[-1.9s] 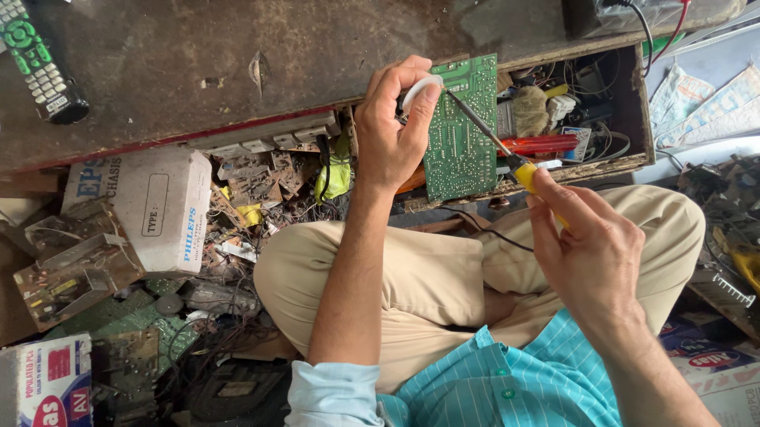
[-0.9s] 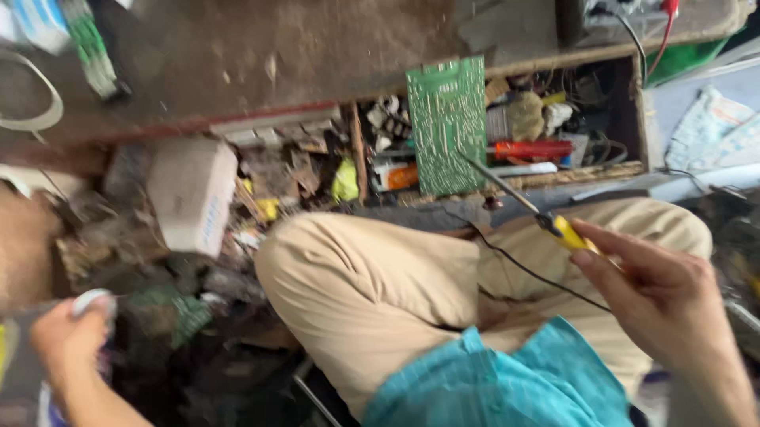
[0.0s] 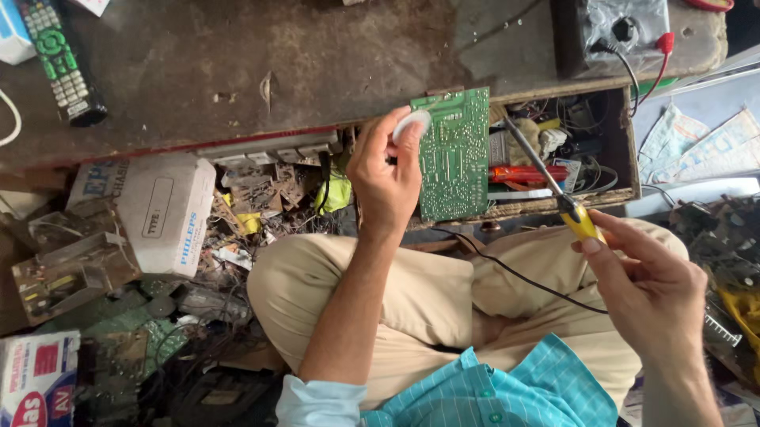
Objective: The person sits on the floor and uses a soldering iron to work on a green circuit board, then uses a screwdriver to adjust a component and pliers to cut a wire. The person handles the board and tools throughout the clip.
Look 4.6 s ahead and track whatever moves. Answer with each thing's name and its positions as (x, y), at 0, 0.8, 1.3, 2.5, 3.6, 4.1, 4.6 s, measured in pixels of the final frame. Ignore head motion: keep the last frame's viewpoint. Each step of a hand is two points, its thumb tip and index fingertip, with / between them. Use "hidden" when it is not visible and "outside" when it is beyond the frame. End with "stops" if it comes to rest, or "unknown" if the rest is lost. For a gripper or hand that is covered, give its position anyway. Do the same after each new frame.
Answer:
yellow-handled soldering iron: (569, 206) (522, 178) (512, 172) (510, 168) (504, 175) (513, 169) (515, 168)
white solder wire spool: (411, 126) (441, 123) (437, 122) (427, 119) (424, 126) stops
left hand: (415, 125)/(409, 114) (448, 125)/(432, 131) (446, 123)/(430, 130) (442, 117)/(427, 128) (436, 122)/(423, 131) stops
right hand: (593, 247)/(597, 217) (540, 211)/(545, 184) (530, 203)/(535, 177) (530, 194)/(528, 173) (521, 200)/(521, 179) (531, 192)/(530, 173) (536, 184)/(527, 171)

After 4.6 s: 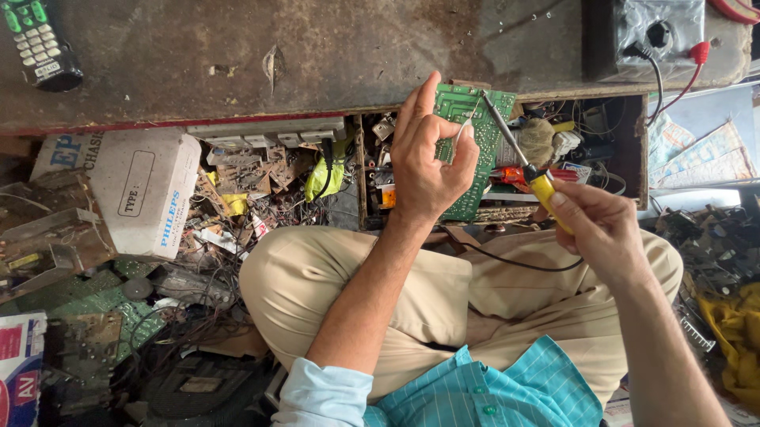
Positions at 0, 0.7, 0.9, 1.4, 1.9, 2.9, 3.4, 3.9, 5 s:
green circuit board: (470, 154) (470, 154) (470, 155) (466, 161) (466, 161) (470, 150) (504, 179) (476, 204) (434, 188)
yellow-handled soldering iron: (534, 177) (549, 166) (544, 174) (561, 228) (582, 273) (653, 264) (666, 279) (669, 282) (616, 229)
white solder wire spool: (463, 136) (468, 135) (468, 135) (434, 163) (39, 347) (310, 38) stops
left hand: (467, 128)/(453, 135) (472, 128)/(458, 136) (471, 132)/(458, 140) (435, 164)/(427, 157) (46, 341)/(37, 339) (526, 169)/(445, 122) (559, 199)/(531, 190) (541, 215)/(507, 214) (486, 196)/(460, 208)
right hand: (557, 196)/(546, 181) (576, 185)/(568, 167) (571, 193)/(556, 177) (595, 255)/(578, 231) (615, 306)/(599, 277) (677, 299)/(669, 272) (687, 314)/(678, 286) (690, 319)/(682, 290) (584, 241)/(572, 232)

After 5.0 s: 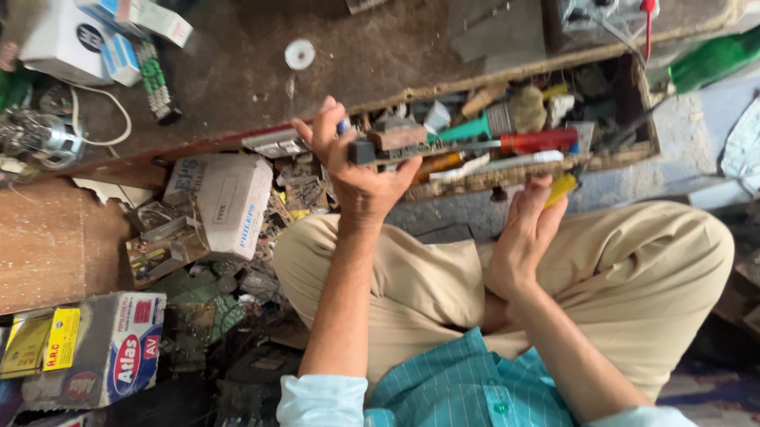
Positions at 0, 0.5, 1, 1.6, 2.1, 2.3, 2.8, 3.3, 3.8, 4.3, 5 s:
green circuit board: (386, 148) (401, 93) (410, 51) (387, 63) (389, 60) (388, 60) (389, 60) (386, 56) (385, 60) stops
yellow-handled soldering iron: (577, 173) (510, 184) hidden hidden hidden hidden hidden hidden hidden hidden hidden
long red-handled screwdriver: (508, 142) (508, 142) (508, 142) (508, 142) (508, 142) (499, 136) (553, 149) (580, 206) (554, 199) (543, 190) (534, 201)
left hand: (422, 146)/(354, 137) (419, 85)/(380, 69) (439, 46)/(419, 18) (428, 107)/(399, 65) (426, 98)/(398, 51) (428, 119)/(409, 54) (424, 113)/(414, 44) (391, 82)/(391, 29) (393, 91)/(393, 37) (393, 92)/(393, 41) (407, 109)/(408, 58)
right hand: (545, 188)/(537, 184) (504, 175)/(488, 185) (457, 123)/(463, 125) (449, 153)/(453, 143) (549, 178)/(523, 159) (539, 137)/(536, 127) (593, 165)/(617, 154) (603, 232)/(603, 212) (580, 222)/(581, 206) (565, 208)/(560, 199) (566, 211)/(552, 227)

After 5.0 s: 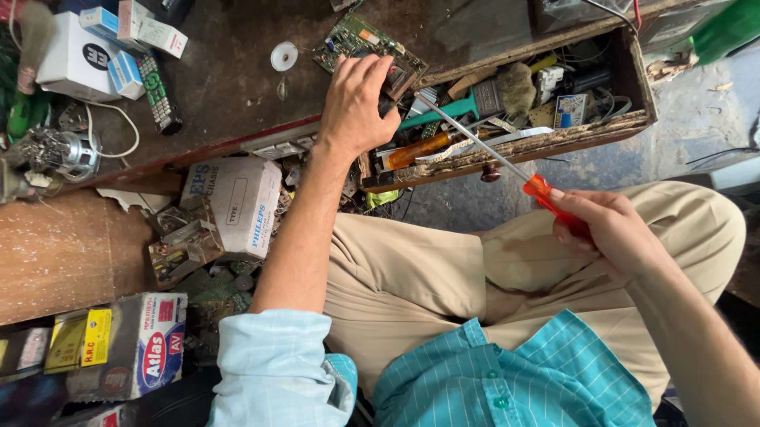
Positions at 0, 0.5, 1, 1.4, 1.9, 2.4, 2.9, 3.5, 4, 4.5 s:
green circuit board: (372, 57) (376, 55) (375, 52) (372, 44) (374, 48) (372, 46) (372, 48) (371, 45) (384, 59) (406, 71)
long red-handled screwdriver: (536, 186) (511, 204) (514, 194) (513, 192) (513, 195) (515, 190) (525, 179) (492, 202) (538, 199) (584, 202)
left hand: (394, 99)/(390, 48) (391, 102)/(389, 49) (387, 102)/(390, 47) (409, 99)/(387, 36) (403, 79)/(370, 19) (398, 75)/(368, 24) (400, 74)/(368, 24) (397, 68)/(367, 21) (399, 151)/(406, 39) (411, 94)/(410, 64)
right hand: (562, 195)/(550, 212) (539, 200)/(511, 211) (528, 199)/(520, 181) (535, 189)/(515, 193) (535, 179)/(494, 188) (522, 184)/(512, 176) (522, 188)/(532, 144) (486, 202)/(493, 190) (546, 214)/(550, 178) (603, 211)/(589, 195)

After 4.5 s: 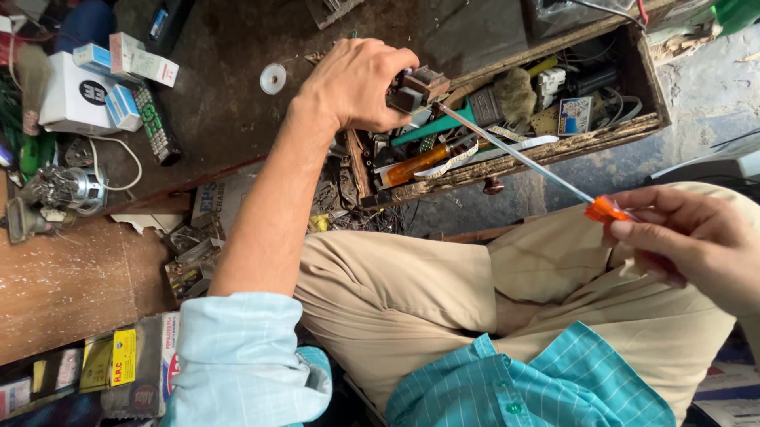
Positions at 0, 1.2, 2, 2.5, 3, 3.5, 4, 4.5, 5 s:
green circuit board: (399, 85) (413, 70) (414, 73) (412, 68) (415, 68) (414, 59) stops
long red-handled screwdriver: (600, 209) (609, 209) (637, 136) (634, 159) (635, 165) (593, 199) (602, 182) (623, 165) (612, 176)
left hand: (406, 110)/(403, 78) (429, 107)/(407, 66) (429, 108)/(405, 71) (429, 98)/(404, 67) (428, 97)/(402, 70) (424, 92)/(402, 67) (418, 94)/(402, 68) stops
right hand: (620, 227)/(605, 207) (637, 224)/(614, 208) (666, 145)/(648, 125) (658, 172)/(632, 156) (662, 175)/(638, 158) (620, 202)/(588, 192) (632, 180)/(597, 175) (645, 163)/(614, 165) (641, 170)/(602, 172)

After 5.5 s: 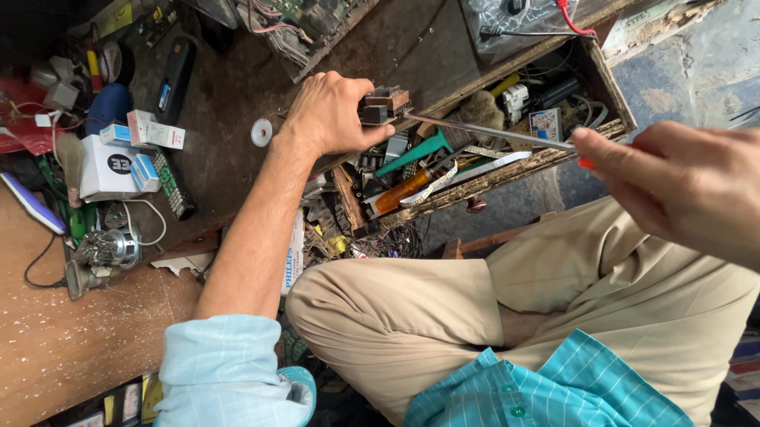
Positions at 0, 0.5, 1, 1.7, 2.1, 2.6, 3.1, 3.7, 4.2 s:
long red-handled screwdriver: (587, 154) (585, 165) (577, 179) (549, 198) (536, 213) (558, 225) (553, 212) (570, 179) (498, 241)
right hand: (595, 179)/(576, 143) (590, 181)/(582, 159) (593, 165)/(579, 175) (554, 223)/(551, 182) (538, 237)/(534, 199) (577, 254)/(572, 217) (564, 231)/(560, 201) (592, 200)/(575, 168) (499, 260)/(503, 227)

